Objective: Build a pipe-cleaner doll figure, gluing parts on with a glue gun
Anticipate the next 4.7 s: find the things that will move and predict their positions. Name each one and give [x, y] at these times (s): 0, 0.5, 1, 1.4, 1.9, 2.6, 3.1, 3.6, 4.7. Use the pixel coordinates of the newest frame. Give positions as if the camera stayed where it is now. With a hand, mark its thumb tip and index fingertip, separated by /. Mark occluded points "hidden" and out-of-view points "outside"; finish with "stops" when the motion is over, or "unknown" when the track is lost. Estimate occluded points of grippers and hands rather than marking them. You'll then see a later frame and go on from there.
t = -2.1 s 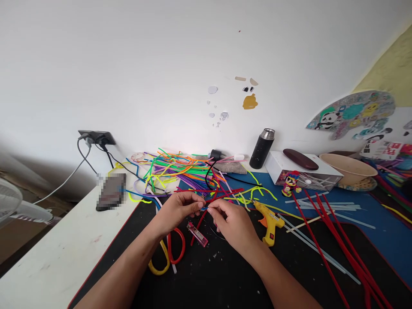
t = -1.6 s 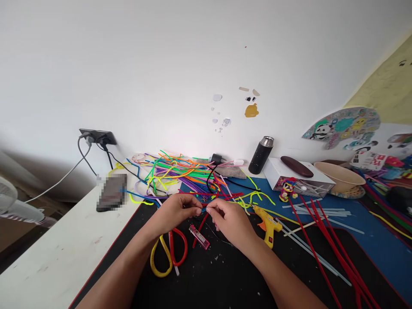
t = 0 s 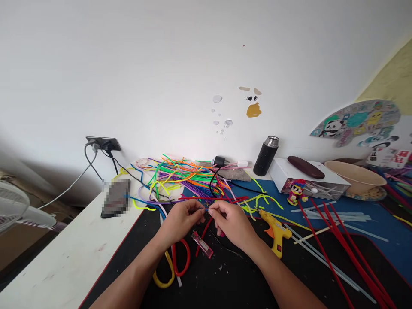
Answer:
left hand: [206, 208]/[205, 215] [209, 213]/[207, 220] [209, 216]/[208, 223] [210, 218]/[208, 226] [213, 215]/[209, 222] [213, 216]/[209, 222] [217, 213]/[210, 220] [214, 213]/[210, 218] [213, 209]/[208, 214]

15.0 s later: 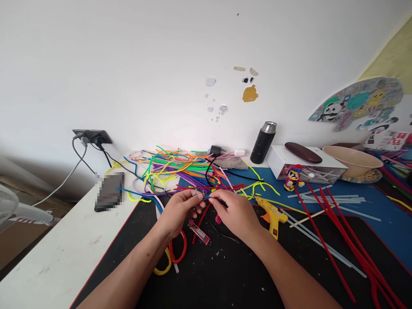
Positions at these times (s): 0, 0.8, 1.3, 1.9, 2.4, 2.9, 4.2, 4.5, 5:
left hand: [206, 195]/[202, 202] [213, 201]/[206, 205] [212, 199]/[207, 205] [210, 198]/[206, 203] [210, 198]/[206, 203] [210, 198]/[206, 203] [205, 194]/[208, 197] stops

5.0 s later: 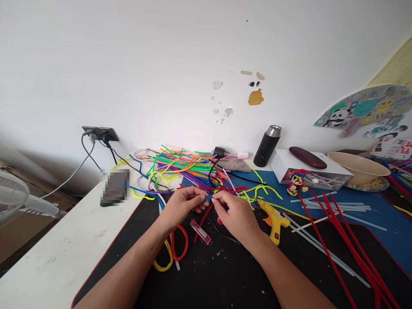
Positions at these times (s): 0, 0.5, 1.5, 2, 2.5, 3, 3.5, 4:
left hand: [210, 194]/[208, 198] [212, 201]/[208, 203] [211, 197]/[208, 203] [212, 199]/[207, 203] [210, 198]/[206, 203] [213, 202]/[207, 205] [212, 202]/[208, 207] [207, 190]/[208, 199]

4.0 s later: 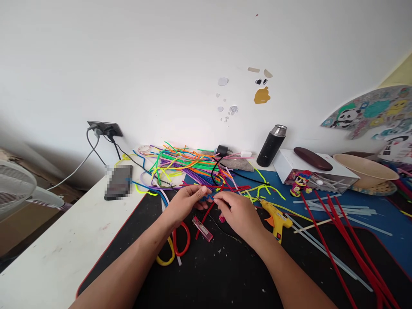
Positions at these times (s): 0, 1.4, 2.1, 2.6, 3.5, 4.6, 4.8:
left hand: [210, 187]/[211, 196] [213, 193]/[209, 200] [214, 197]/[209, 201] [215, 198]/[211, 202] [218, 202]/[212, 206] stops

